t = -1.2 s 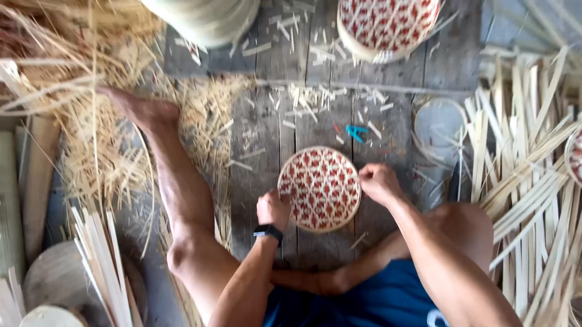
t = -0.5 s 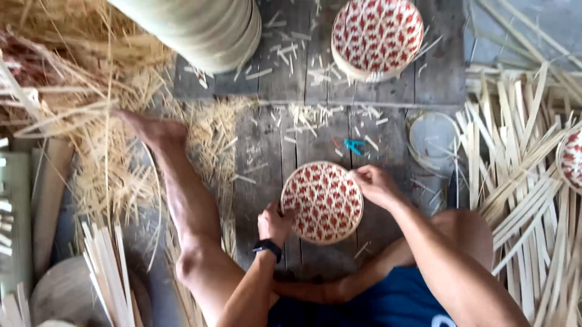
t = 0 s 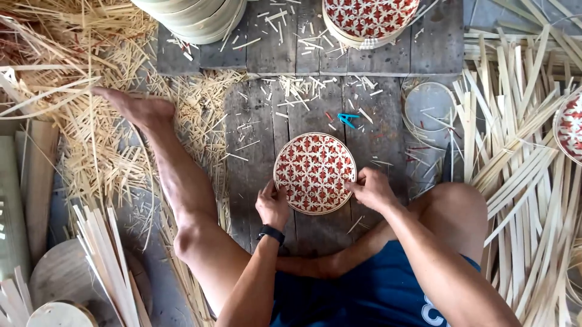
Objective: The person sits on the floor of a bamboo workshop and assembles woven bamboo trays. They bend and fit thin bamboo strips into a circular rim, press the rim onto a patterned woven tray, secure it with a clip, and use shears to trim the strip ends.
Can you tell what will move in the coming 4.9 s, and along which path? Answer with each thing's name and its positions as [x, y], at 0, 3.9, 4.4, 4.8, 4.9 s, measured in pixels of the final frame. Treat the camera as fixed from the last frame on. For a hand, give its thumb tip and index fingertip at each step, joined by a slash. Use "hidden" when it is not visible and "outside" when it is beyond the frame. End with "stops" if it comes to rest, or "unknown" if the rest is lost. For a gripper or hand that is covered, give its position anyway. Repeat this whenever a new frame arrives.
red-patterned woven bamboo tray: [315, 173] outside stops

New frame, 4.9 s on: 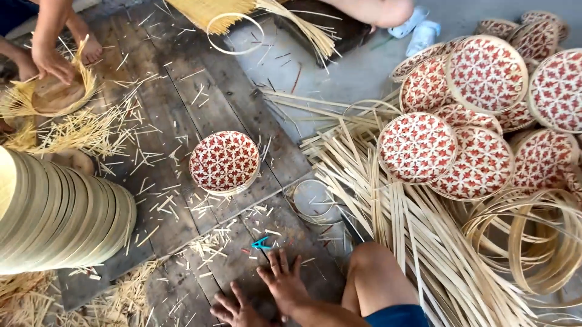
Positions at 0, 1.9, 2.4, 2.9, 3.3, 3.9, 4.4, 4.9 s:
bamboo rim strip hoop: hidden hidden [211, 309] [271, 302] [250, 296] [219, 321] [232, 302] [238, 294]
left hand: [278, 319]/[226, 286] [262, 257]/[235, 244] [112, 318]/[126, 292] outside [228, 306]/[234, 310] [218, 304]/[221, 303] [232, 303]/[232, 311] [225, 307]/[233, 307]
right hand: [273, 300]/[257, 269] [384, 173]/[380, 171] outside [371, 151]/[367, 144] [267, 259]/[258, 253] [245, 293]/[225, 306] [235, 302]/[229, 298] [279, 230]/[277, 223]

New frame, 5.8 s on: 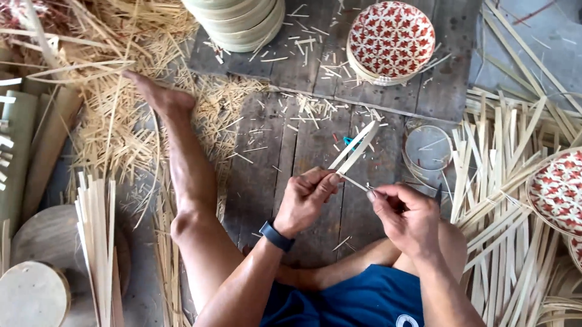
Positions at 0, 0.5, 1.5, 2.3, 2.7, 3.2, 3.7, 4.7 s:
bamboo rim strip hoop: [355, 148] [382, 180] [387, 181] [399, 224] [337, 186] [434, 180] [372, 188] [365, 208]
thin bamboo binding strip: [356, 184] [350, 181] [361, 207] [369, 235] [334, 182] [397, 213] [361, 192] [362, 214]
left hand: [334, 178]/[342, 179] [353, 198]/[357, 207] [359, 224]/[364, 227] [367, 244]/[370, 252] [340, 224]/[346, 215] [385, 226]/[388, 231] [352, 189]/[357, 181] [351, 194]/[354, 196]
right hand: [372, 196]/[375, 191] [354, 173]/[356, 171] [320, 157]/[322, 163] [359, 198]/[354, 209] [345, 213]/[346, 205] [393, 177]/[378, 188] [372, 209]/[367, 207] [358, 207]/[356, 205]

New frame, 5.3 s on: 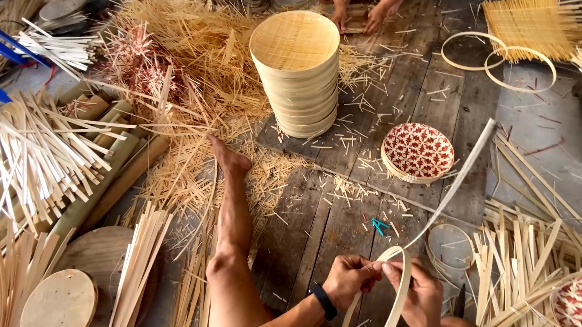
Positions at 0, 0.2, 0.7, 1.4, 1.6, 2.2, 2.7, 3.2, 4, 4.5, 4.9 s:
bamboo rim strip hoop: [380, 289] [344, 272] [380, 294] [406, 246] [410, 261] [401, 277] [395, 315] [337, 202] outside [409, 243] [403, 226]
thin bamboo binding strip: [441, 207] [396, 288] [360, 300] [394, 244] [396, 267] [384, 287] [379, 319] outside [359, 280] outside outside
left hand: [377, 263]/[376, 271] [370, 261]/[372, 264] [376, 263]/[375, 273] [378, 225]/[381, 221] [389, 244]/[396, 238] [377, 246]/[380, 238] [379, 272]/[386, 266] [346, 257]/[351, 253] [373, 233]/[367, 275] [321, 229]/[331, 246] [312, 263]/[315, 269]
right hand: [388, 269]/[389, 264] [393, 282]/[388, 276] [383, 275]/[387, 267] [419, 254]/[410, 250] [400, 252]/[391, 267] [386, 307]/[386, 325] [373, 319]/outside [447, 300]/[440, 311] [377, 272]/[372, 263] [469, 264]/[472, 261] outside

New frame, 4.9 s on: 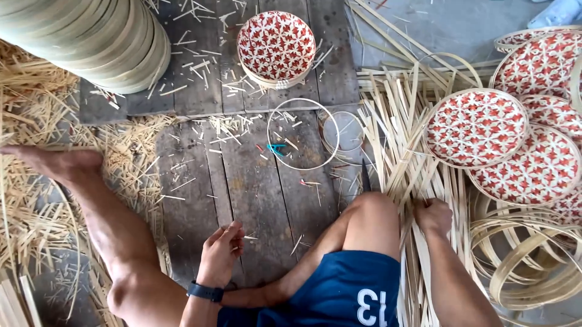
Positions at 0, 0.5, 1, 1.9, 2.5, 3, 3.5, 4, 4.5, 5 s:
thin bamboo binding strip: [378, 273] [427, 290] [351, 305] [298, 247] [295, 243] [293, 211] [295, 210] [308, 221] [271, 203] [346, 221]
bamboo rim strip hoop: hidden [390, 218] [259, 259] [304, 261] [294, 257] [287, 191] [277, 178] [295, 187] [268, 204] [332, 212]
left hand: [233, 223]/[239, 226] [258, 198]/[274, 198] [123, 188]/[138, 177] [272, 220]/[278, 221] [295, 229]/[298, 229] [268, 208]/[277, 208] [265, 213]/[273, 210] [274, 220]/[282, 222] [278, 228]/[282, 220] [307, 247]/[311, 251]
right hand: [415, 200]/[427, 207] [394, 286]/[398, 287] [352, 313]/[356, 301] [318, 229]/[305, 219] [314, 228]/[302, 227] [318, 211]/[316, 204] [313, 219]/[318, 215] [306, 218]/[310, 214] [299, 212]/[299, 191] [303, 216]/[307, 221]

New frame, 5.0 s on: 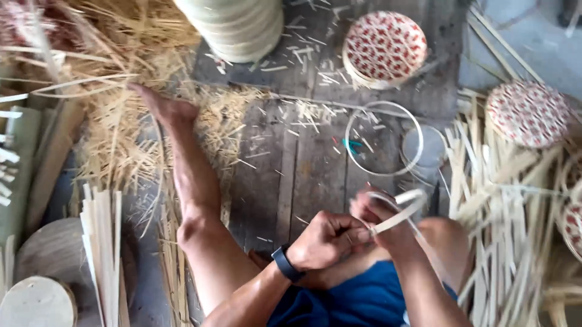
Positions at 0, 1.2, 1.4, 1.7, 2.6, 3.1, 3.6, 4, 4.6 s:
thin bamboo binding strip: [409, 223] [310, 186] [352, 207] [392, 188] [408, 200] [367, 255] [356, 209] [305, 187] [313, 195]
bamboo rim strip hoop: [397, 211] [325, 178] [336, 188] [404, 215] [391, 207] [383, 236] [339, 223] [349, 225] [340, 176]
left hand: [365, 235]/[366, 241] [329, 216]/[339, 211] [328, 218]/[333, 214] [357, 234]/[361, 239] [354, 200]/[349, 187] [334, 210]/[341, 212] [336, 200]/[339, 197] [344, 199]/[336, 211] [303, 164]/[304, 162]
right hand: [365, 206]/[367, 213] [343, 212]/[336, 210] [341, 223]/[338, 214] [351, 201]/[351, 208] [346, 196]/[337, 193] [349, 205]/[349, 206] [354, 209]/[351, 206] [351, 209]/[354, 203] [428, 196]/[411, 193]

